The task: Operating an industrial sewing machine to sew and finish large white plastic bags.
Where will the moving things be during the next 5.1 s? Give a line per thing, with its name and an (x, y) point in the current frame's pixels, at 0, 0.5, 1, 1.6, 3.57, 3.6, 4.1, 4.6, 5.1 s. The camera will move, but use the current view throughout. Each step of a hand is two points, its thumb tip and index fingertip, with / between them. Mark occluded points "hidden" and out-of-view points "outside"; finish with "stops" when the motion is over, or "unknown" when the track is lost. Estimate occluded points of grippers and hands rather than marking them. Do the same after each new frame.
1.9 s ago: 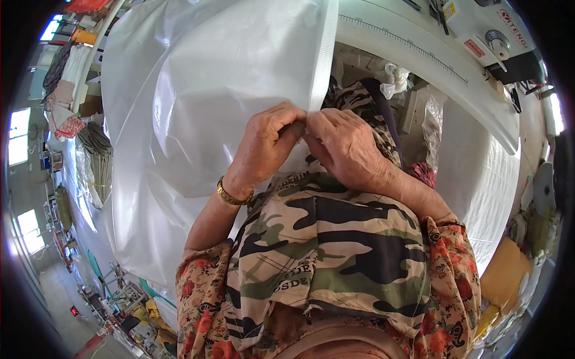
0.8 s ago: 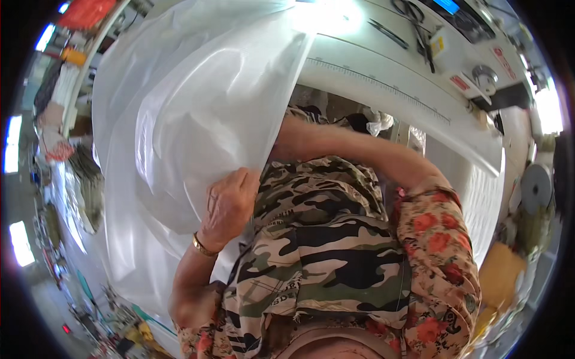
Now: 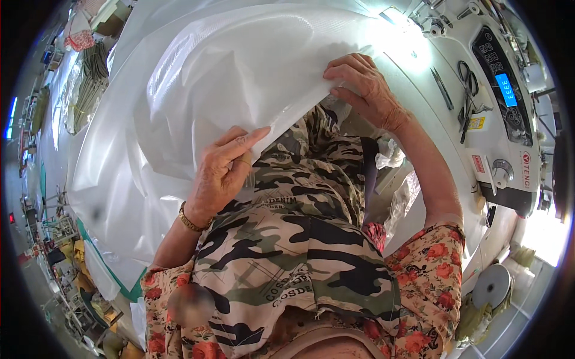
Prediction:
large white plastic bag: (202, 108) (193, 127) (189, 133) (204, 116) (255, 44) (256, 43) (261, 29) (256, 18) (237, 34)
left hand: (257, 154)/(267, 127) (275, 142)/(274, 129) (290, 138)/(300, 112) (284, 134)/(296, 107) (309, 139)/(315, 135) (310, 139)/(315, 135) (337, 113)/(335, 114) (372, 68)/(386, 65) (387, 49)/(391, 40)
right hand: (334, 90)/(331, 76) (316, 118)/(316, 106) (309, 121)/(311, 114) (345, 81)/(346, 76) (381, 56)/(399, 52) (382, 56)/(398, 53) (387, 52)/(400, 51) (384, 49)/(394, 46) (392, 52)/(401, 39)

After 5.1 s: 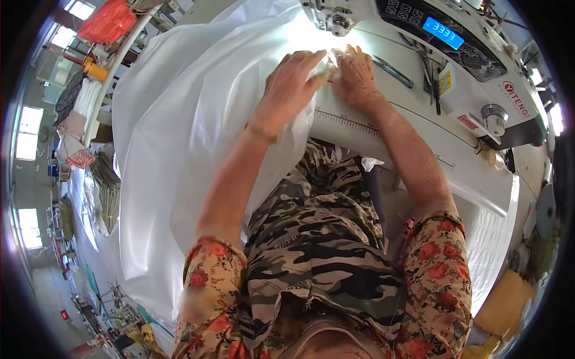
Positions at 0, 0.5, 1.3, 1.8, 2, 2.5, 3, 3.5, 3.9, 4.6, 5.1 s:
large white plastic bag: (202, 130) (209, 163) (236, 171) (224, 185) (224, 181) (226, 188) (223, 190) (220, 187) (219, 191) (224, 192) (220, 197)
left hand: (317, 77)/(316, 65) (263, 206)/(260, 200) (229, 211)/(230, 207) (292, 203)/(283, 172) (300, 194)/(294, 162) (296, 180)/(295, 168) (307, 171)/(298, 169) (305, 166)/(303, 167) (308, 168)/(310, 169) (308, 167)/(311, 174) (315, 171)/(307, 174)
right hand: (333, 67)/(334, 49) (330, 112)/(334, 106) (351, 212)/(349, 212) (336, 185)/(341, 163) (320, 170)/(324, 154) (325, 179)/(331, 174) (318, 173)/(334, 160) (322, 170)/(321, 163) (319, 175)/(314, 167) (345, 187)/(345, 170) (333, 208)/(338, 208)

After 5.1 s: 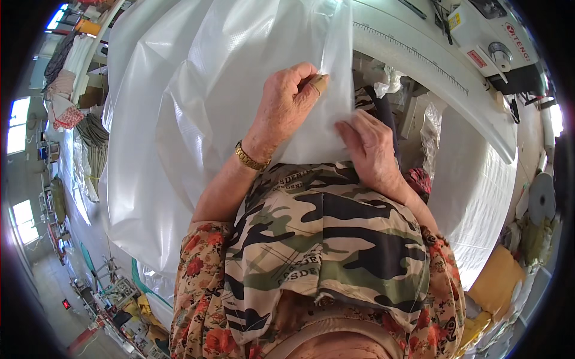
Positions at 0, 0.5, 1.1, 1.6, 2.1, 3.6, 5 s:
large white plastic bag: (211, 112) (204, 115) (197, 117) (191, 92) (193, 134) (202, 138) (201, 38)
left hand: (323, 80)/(313, 86) (315, 78)/(308, 82) (282, 92)/(278, 94) (272, 103)/(270, 103) (279, 106)/(278, 104) (284, 103)/(284, 81) (307, 45)/(301, 44)
right hand: (344, 126)/(348, 127) (295, 151)/(310, 151) (305, 101)/(303, 90) (237, 133)/(230, 128) (296, 93)/(287, 86) (316, 42)/(318, 34) outside

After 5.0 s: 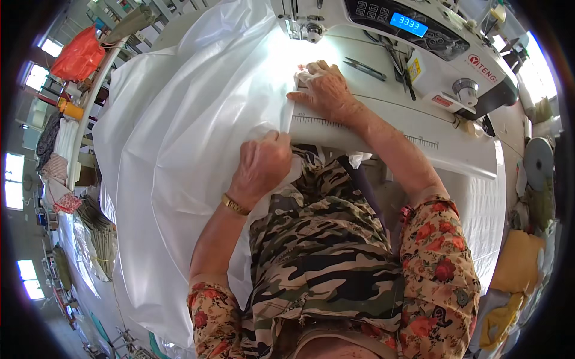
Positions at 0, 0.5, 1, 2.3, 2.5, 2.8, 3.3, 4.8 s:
large white plastic bag: (198, 148) (187, 133) (180, 152) (197, 174) (195, 176) (196, 186) (191, 198) (182, 166)
left hand: (284, 148)/(279, 148) (286, 84)/(283, 88) (279, 103)/(262, 85) (274, 170)/(267, 154) (283, 152)/(269, 144) (292, 152)/(276, 149) (288, 129)/(285, 127) (277, 96)/(268, 96)
right hand: (290, 97)/(301, 76) (301, 88)/(300, 76) (307, 87)/(296, 73) (314, 126)/(323, 112) (313, 130)/(312, 119) (314, 136)/(316, 126) (307, 126)/(311, 123) (188, 144)/(180, 131)

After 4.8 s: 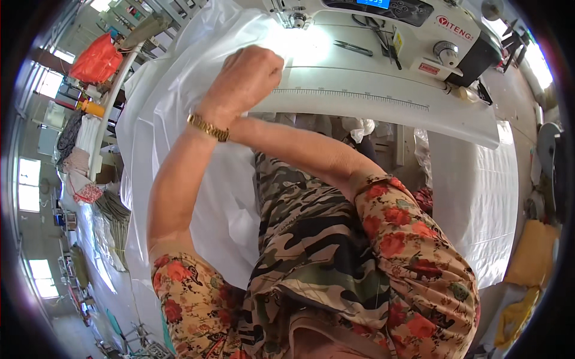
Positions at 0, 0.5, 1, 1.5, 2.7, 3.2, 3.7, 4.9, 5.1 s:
large white plastic bag: (193, 144) (201, 163) (204, 184) (209, 197) (212, 211) (210, 210) (209, 211) (209, 209) (209, 195)
left hand: (275, 71)/(267, 73) (279, 137)/(280, 136) (321, 154)/(316, 137) (260, 142)/(270, 134) (270, 143)/(280, 145) (262, 142)/(278, 142) (261, 138)/(280, 148) (274, 144)/(291, 155) (307, 170)/(314, 160)
right hand: (199, 126)/(192, 116) (296, 149)/(294, 144) (293, 125)/(285, 121) (292, 135)/(278, 132) (289, 128)/(273, 128) (293, 133)/(278, 131) (292, 132)/(278, 129) (296, 134)/(274, 133) (295, 138)/(276, 136)

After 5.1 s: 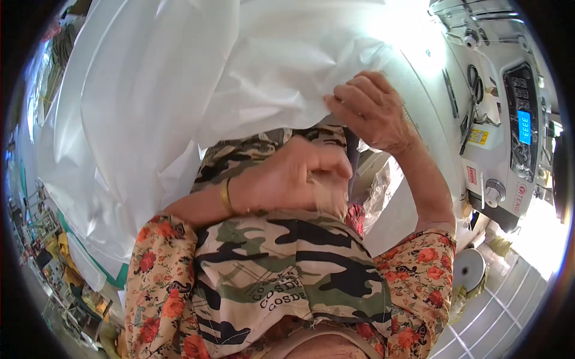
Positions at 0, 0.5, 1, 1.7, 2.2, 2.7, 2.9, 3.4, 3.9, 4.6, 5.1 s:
large white plastic bag: (184, 99) (188, 83) (202, 69) (221, 30) (256, 2) outside outside outside outside outside outside
left hand: (345, 179)/(351, 165) (323, 104)/(325, 95) (337, 107)/(338, 101) (331, 100)/(328, 98) (342, 111)/(340, 111) (352, 106)/(348, 104) (361, 85)/(360, 83) (388, 50)/(389, 49) (387, 43)/(392, 41) (369, 59)/(367, 60) (389, 39)/(378, 33)
right hand: (341, 115)/(329, 98) (341, 110)/(340, 102) (370, 77)/(376, 73) (373, 59)/(393, 53) (379, 47)/(399, 40) (377, 60)/(395, 47) (377, 59)/(397, 43) (396, 56)/(397, 41) (395, 48)/(394, 36) stops

